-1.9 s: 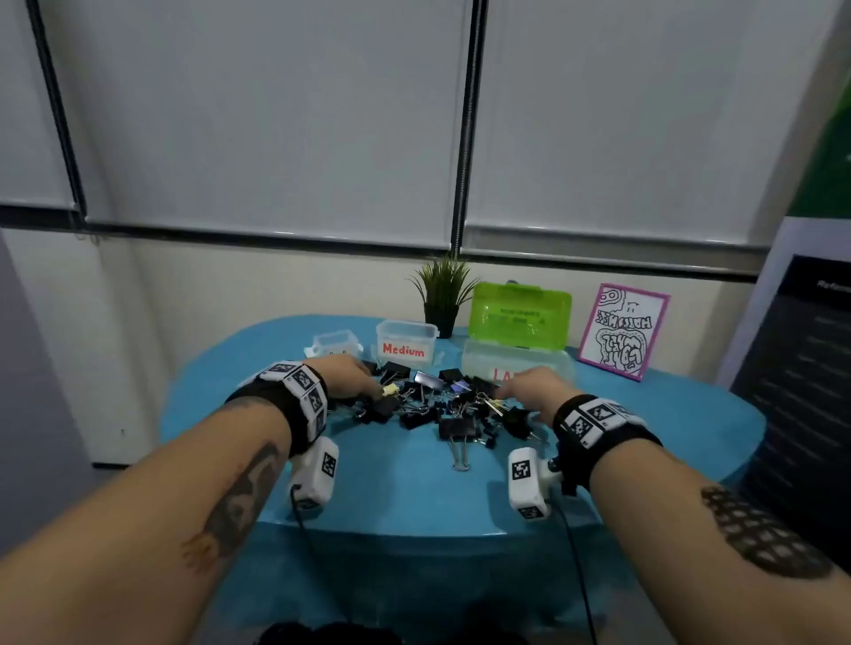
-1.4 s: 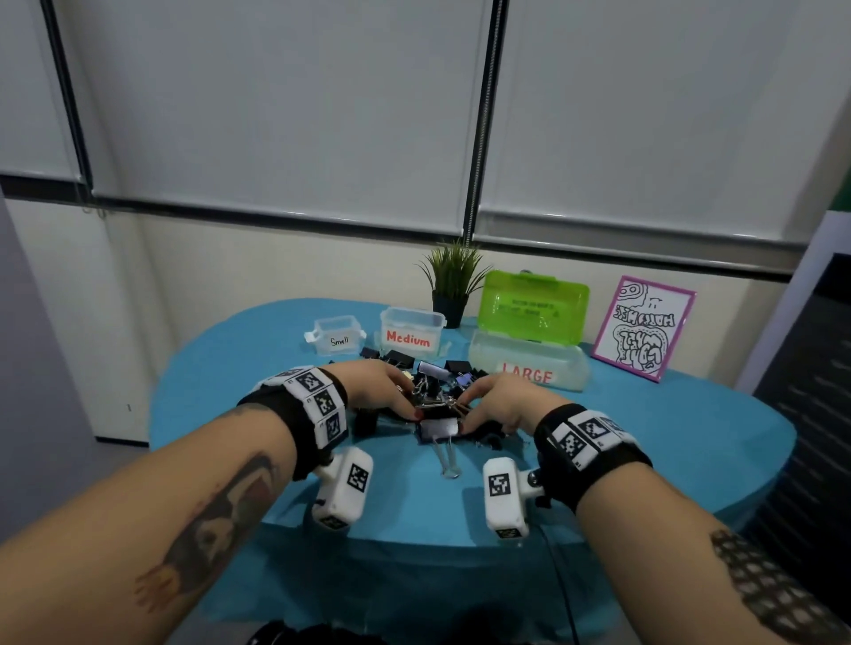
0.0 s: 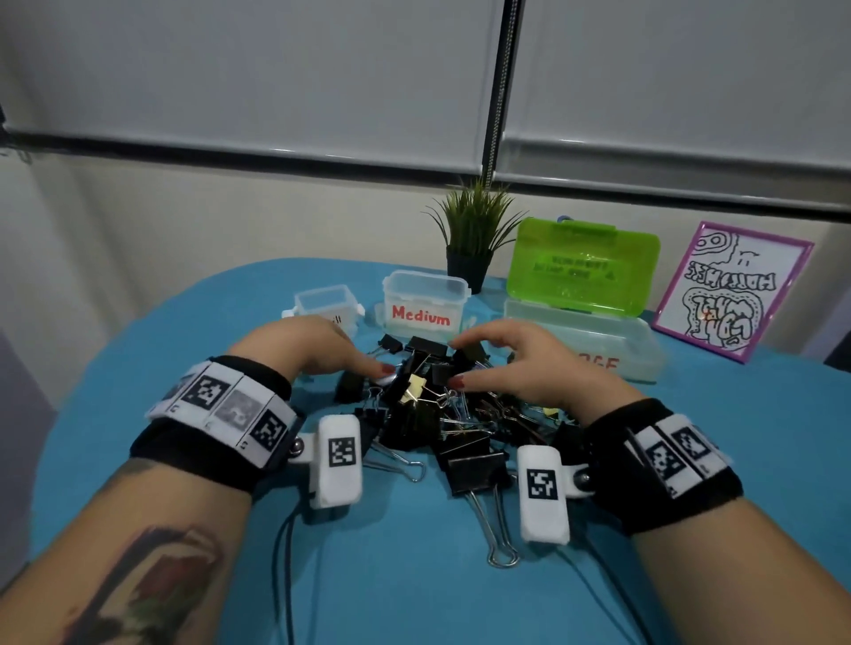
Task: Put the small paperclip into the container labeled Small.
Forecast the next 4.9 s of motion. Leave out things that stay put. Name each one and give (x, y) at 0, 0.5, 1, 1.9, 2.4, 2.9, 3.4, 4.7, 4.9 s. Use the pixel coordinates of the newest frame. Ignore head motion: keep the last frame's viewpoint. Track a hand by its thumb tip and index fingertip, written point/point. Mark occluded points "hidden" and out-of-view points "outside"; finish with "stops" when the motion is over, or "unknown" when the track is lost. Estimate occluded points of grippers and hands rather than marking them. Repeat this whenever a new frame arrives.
pale yellow binder clip: (414, 388) (414, 388) (452, 374) hidden hidden (459, 358) stops
left hand: (392, 374)/(350, 354) (410, 380)/(410, 350) (453, 407)/(478, 377) (458, 444)/(466, 401) (452, 445)/(467, 397) (449, 436)/(462, 398) (482, 388)/(482, 362) (445, 370)/(451, 358) (448, 369)/(452, 359)
right hand: (456, 381)/(451, 345) (475, 389)/(474, 372) (533, 438)/(524, 414) (502, 452)/(518, 427) (502, 435)/(502, 419) (494, 440)/(500, 424) (486, 405)/(494, 399) (481, 437)/(474, 427) (491, 429)/(474, 428)

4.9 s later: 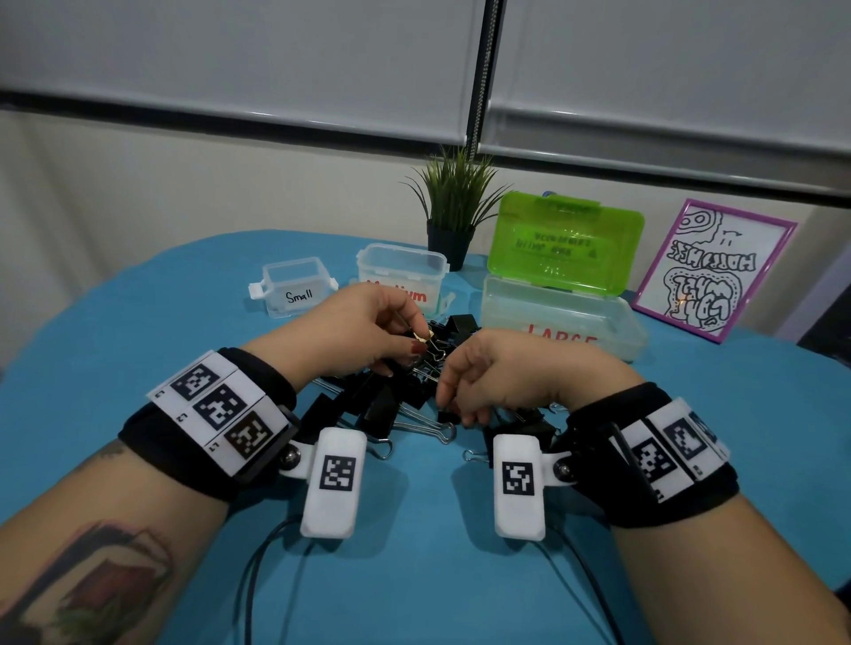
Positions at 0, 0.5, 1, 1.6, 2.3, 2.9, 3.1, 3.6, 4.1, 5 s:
bunch of small black binder clips: (429, 346) (433, 351) (438, 360) (431, 351) (267, 288) (243, 308) (235, 315) (214, 332) stops
left hand: (419, 346)/(424, 335) (427, 354)/(426, 341) (433, 348)/(439, 342) (428, 344)/(428, 344) (273, 294)/(257, 305) (263, 316)/(263, 303) (321, 341)/(332, 330) (400, 393)/(390, 332) (417, 394)/(400, 341) (443, 355)/(445, 348)
right hand: (462, 407)/(445, 406) (457, 416)/(459, 408) (447, 382)/(454, 367) (477, 384)/(482, 377) (432, 354)/(414, 339) (426, 388)/(408, 356) (432, 390)/(415, 358) (484, 396)/(487, 378) (479, 399)/(485, 383) (493, 406)/(498, 384)

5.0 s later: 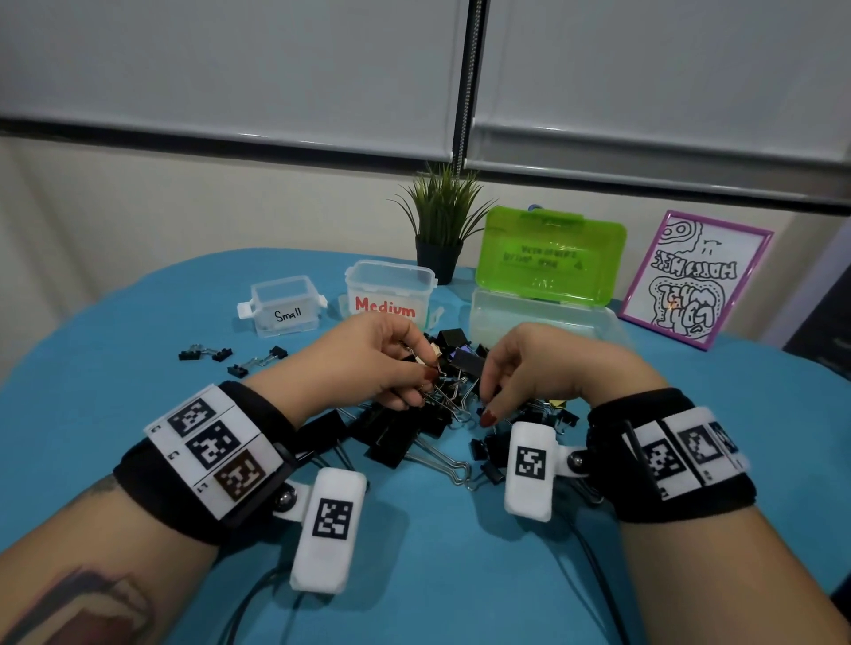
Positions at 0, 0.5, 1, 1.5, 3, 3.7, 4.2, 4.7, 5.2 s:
small black binder clip: hidden (483, 416) (454, 379) (434, 359) hidden hidden hidden hidden hidden
left hand: (431, 371)/(432, 364) (427, 374)/(434, 365) (455, 381)/(450, 380) (443, 358)/(438, 366) (365, 399)/(352, 377) (369, 402)/(360, 381) (249, 313)/(219, 325) (408, 413)/(428, 376) (411, 426)/(421, 386)
right hand: (481, 421)/(486, 399) (489, 427)/(486, 409) (459, 396)/(461, 384) (480, 450)/(478, 429) (463, 417)/(468, 396) (459, 422)/(465, 402) (462, 420)/(466, 399) (472, 415)/(464, 388) (477, 409)/(485, 404)

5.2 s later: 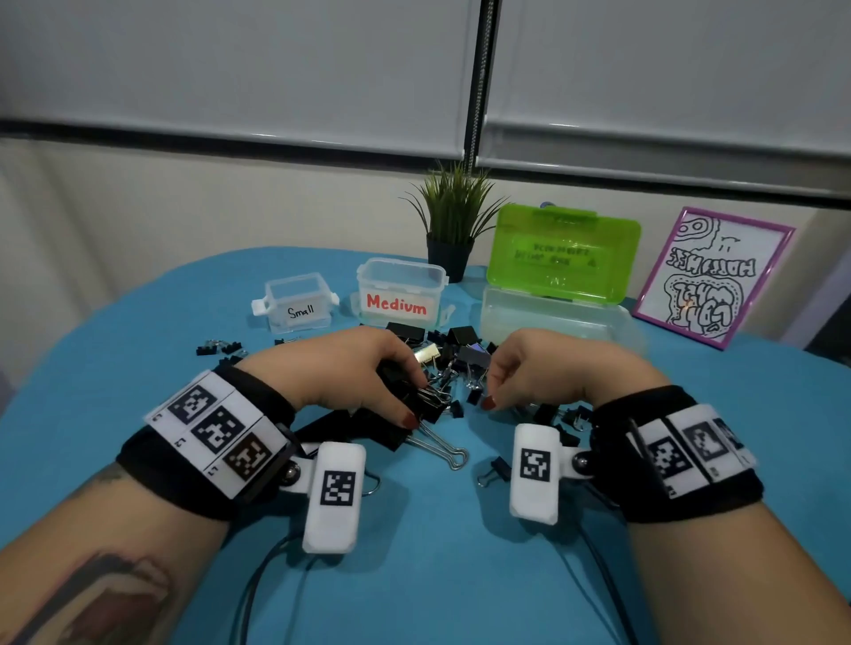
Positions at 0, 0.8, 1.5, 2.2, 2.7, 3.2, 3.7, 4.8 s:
small black binder clip: (497, 471) (497, 471) (497, 471) (472, 421) (437, 356) (285, 302) hidden hidden
left hand: (421, 422)/(432, 383) (414, 349)/(419, 344) (449, 396)/(457, 381) (431, 361)/(434, 354) (438, 352)/(441, 352) (297, 295)/(290, 298) (290, 312)/(279, 315) (405, 385)/(410, 366)
right hand: (487, 407)/(496, 402) (458, 426)/(457, 402) (479, 423)/(478, 398) (475, 421)/(477, 416) (440, 361)/(444, 352) (451, 364)/(437, 350) (449, 366)/(441, 360) (452, 347)/(443, 355)

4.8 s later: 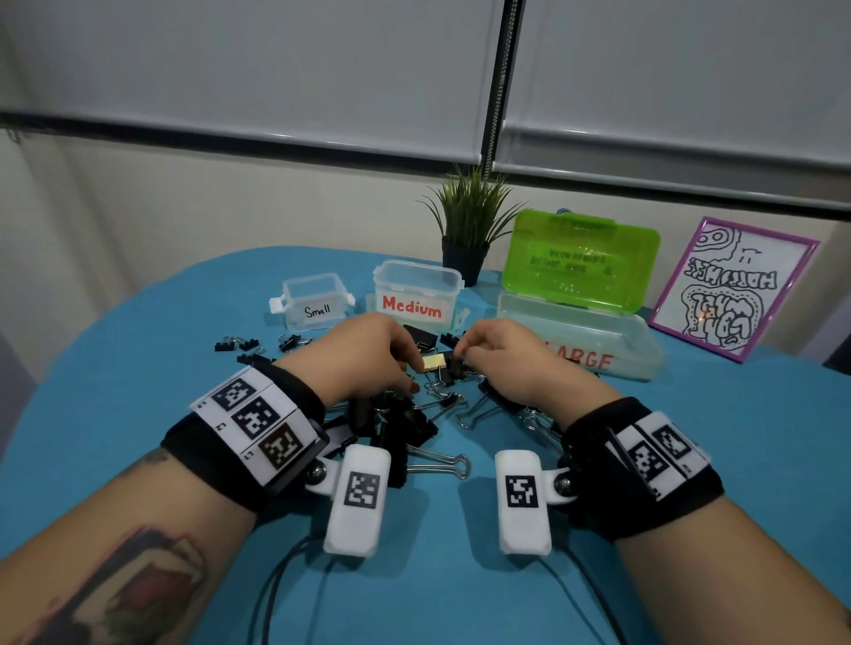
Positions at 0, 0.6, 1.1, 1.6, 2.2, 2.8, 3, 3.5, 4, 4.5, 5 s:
large black binder clip: (418, 426) (418, 426) (418, 426) (418, 426) (418, 426) (418, 426) (418, 426) (418, 426) (447, 431) stops
small black binder clip: hidden hidden (444, 383) (450, 338) (448, 339) (423, 310) (423, 323) hidden hidden hidden hidden
small black binder clip: hidden hidden hidden (467, 415) (467, 415) (467, 415) (467, 415) (483, 425) (469, 384) (454, 341) (355, 299)
left hand: (421, 387)/(426, 369) (413, 394)/(421, 367) (436, 392)/(445, 368) (443, 333)/(437, 341) (441, 334)/(443, 330) (416, 302)/(412, 303) (410, 322)/(423, 314) (438, 326)/(433, 330) (440, 333)/(435, 339) (454, 310)/(453, 351) (348, 283)/(355, 300)
right hand: (468, 351)/(458, 359) (448, 403)/(456, 388) (444, 389)/(457, 389) (457, 338)/(455, 350) (456, 335)/(473, 306) (444, 409)/(457, 398) (452, 409)/(457, 402) (465, 409)/(470, 405) (473, 417)/(486, 397) (456, 339)/(465, 339) (490, 350)/(486, 354)

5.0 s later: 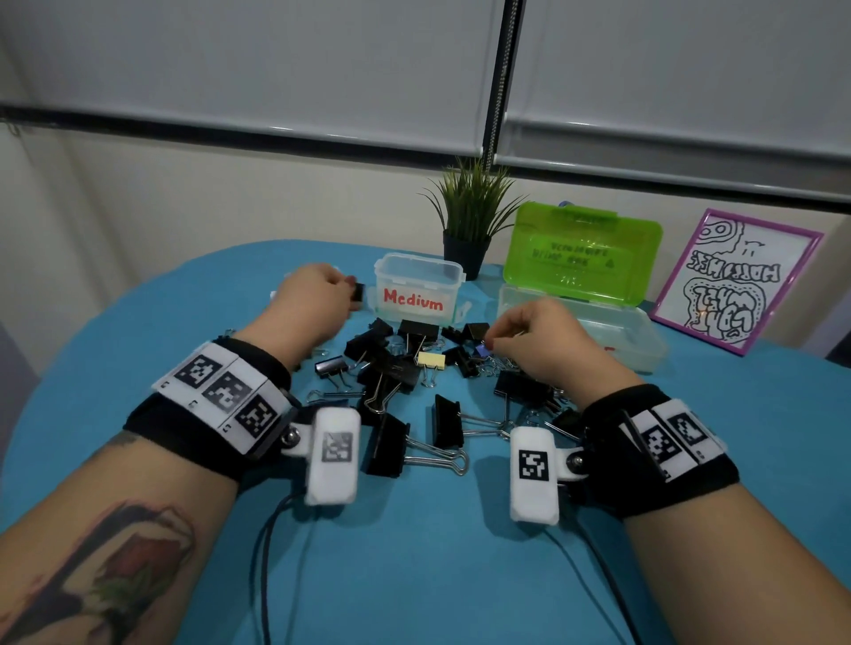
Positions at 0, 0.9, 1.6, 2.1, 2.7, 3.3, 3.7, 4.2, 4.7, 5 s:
small black binder clip: hidden hidden hidden hidden hidden hidden hidden hidden (495, 368) (478, 352)
left hand: (350, 275)/(356, 292) (388, 322)/(371, 302) (445, 355)/(445, 349) (433, 350)/(427, 340) (466, 344)/(461, 325) (464, 342)/(470, 335) (467, 341)/(470, 336) (468, 345)/(470, 339) (468, 350)/(473, 340) (487, 336)/(490, 343)
right hand: (491, 342)/(487, 346) (488, 383)/(472, 357) (461, 348)/(468, 348) (478, 387)/(481, 376) (469, 338)/(472, 314) (564, 395)/(578, 369) (524, 397)/(520, 363) (571, 417)/(567, 404) (515, 379)/(516, 357) (491, 352)/(493, 333)

